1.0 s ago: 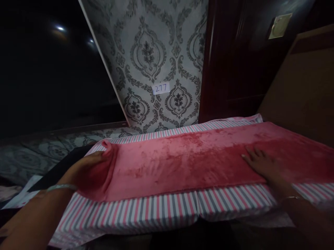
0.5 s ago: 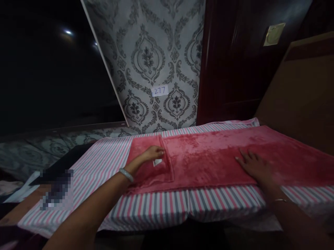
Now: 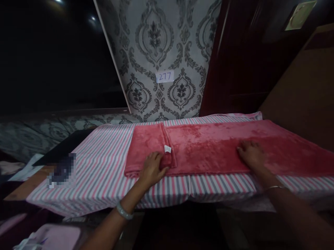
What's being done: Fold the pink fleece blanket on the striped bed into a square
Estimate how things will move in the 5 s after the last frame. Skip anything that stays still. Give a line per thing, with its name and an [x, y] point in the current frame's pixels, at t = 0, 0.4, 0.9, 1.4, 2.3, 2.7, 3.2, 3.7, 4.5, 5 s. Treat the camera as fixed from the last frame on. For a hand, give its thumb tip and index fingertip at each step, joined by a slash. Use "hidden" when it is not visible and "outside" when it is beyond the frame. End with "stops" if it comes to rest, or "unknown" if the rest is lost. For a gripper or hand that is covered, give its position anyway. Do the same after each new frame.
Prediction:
pink fleece blanket: [217, 148] [217, 148] [212, 149] [209, 148] [219, 148] [213, 149] [214, 150] [211, 150] [199, 147] [195, 147]
left hand: [166, 168]/[165, 157] [168, 168]/[167, 156] [163, 166]/[168, 156] [161, 166]/[167, 156] [188, 164]/[191, 156] [170, 179]/[175, 164] [149, 175]/[142, 160] [139, 176]/[141, 161] [142, 178]/[140, 163] [141, 174]/[141, 159]
right hand: [238, 144]/[239, 142] [181, 159]/[177, 150] [170, 152]/[173, 149] [162, 138]/[157, 132] [183, 138]/[179, 130] [183, 141]/[183, 133] [185, 140]/[184, 132] unknown

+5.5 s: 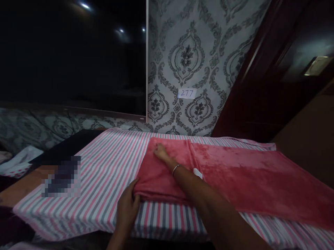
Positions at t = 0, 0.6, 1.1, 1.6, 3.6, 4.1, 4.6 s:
pink fleece blanket: [217, 174] [224, 174] [231, 174] [238, 177] stops
left hand: [136, 191]/[137, 178] [179, 204]/[183, 185] [192, 198]/[197, 181] [191, 175]/[192, 179] [181, 188]/[184, 176] [158, 178]/[156, 168] [157, 174]/[154, 162]
right hand: [155, 149]/[154, 142] [180, 149]/[180, 145] [189, 152]/[191, 144] [198, 171]/[197, 160] unknown

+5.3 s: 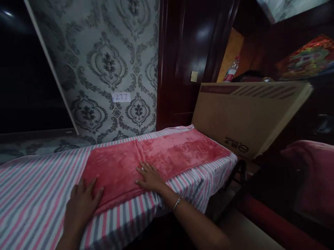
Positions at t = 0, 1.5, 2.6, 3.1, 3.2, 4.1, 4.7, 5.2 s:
pink fleece blanket: [159, 160] [162, 163] [141, 161] [131, 160] [128, 159] [150, 162] [157, 161] [157, 160]
right hand: [134, 184]/[136, 169] [142, 170]/[139, 160] [113, 154]/[109, 150] [101, 156]/[104, 155] [95, 155]/[99, 154] [131, 145]/[132, 140] [133, 149]/[133, 142] [135, 156]/[133, 148]

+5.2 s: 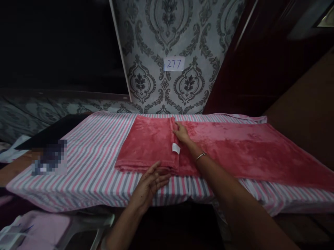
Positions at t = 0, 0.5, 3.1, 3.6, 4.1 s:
pink fleece blanket: [201, 147] [205, 148] [187, 139] stops
left hand: [160, 173]/[161, 163] [175, 170]/[175, 156] unknown
right hand: [173, 132]/[173, 123] [178, 145]/[177, 138] [303, 175]/[306, 170] unknown

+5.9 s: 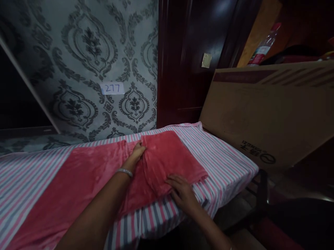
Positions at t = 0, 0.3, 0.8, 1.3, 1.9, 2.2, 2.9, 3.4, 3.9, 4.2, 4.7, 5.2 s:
left hand: [151, 148]/[147, 143] [156, 155]/[150, 144] [151, 173]/[144, 159] [147, 187]/[144, 169] [148, 185]/[155, 178] [148, 177]/[158, 172] [151, 175]/[157, 172] [152, 175]/[157, 174] [138, 198]/[153, 186] [148, 189]/[149, 192] [145, 172]/[145, 174] [147, 182]/[151, 179]
right hand: [172, 190]/[163, 182] [173, 186]/[166, 180] [167, 196]/[159, 186] [167, 196]/[162, 186] [169, 183]/[164, 183] [183, 177]/[178, 173] [187, 174]/[186, 173] [175, 176]/[171, 167] [184, 155]/[185, 152] [186, 158]/[183, 149] [176, 182]/[172, 177] [177, 177]/[172, 176]

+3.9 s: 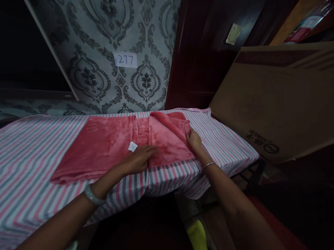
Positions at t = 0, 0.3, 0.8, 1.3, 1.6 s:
left hand: [146, 159]/[159, 153] [154, 154]/[155, 156] [152, 142]/[152, 143] [153, 149]/[156, 148] [152, 154]/[155, 153]
right hand: [189, 133]/[190, 131] [190, 135]/[188, 127] [178, 153]/[176, 149] [180, 150]/[175, 149] [180, 154]/[175, 155]

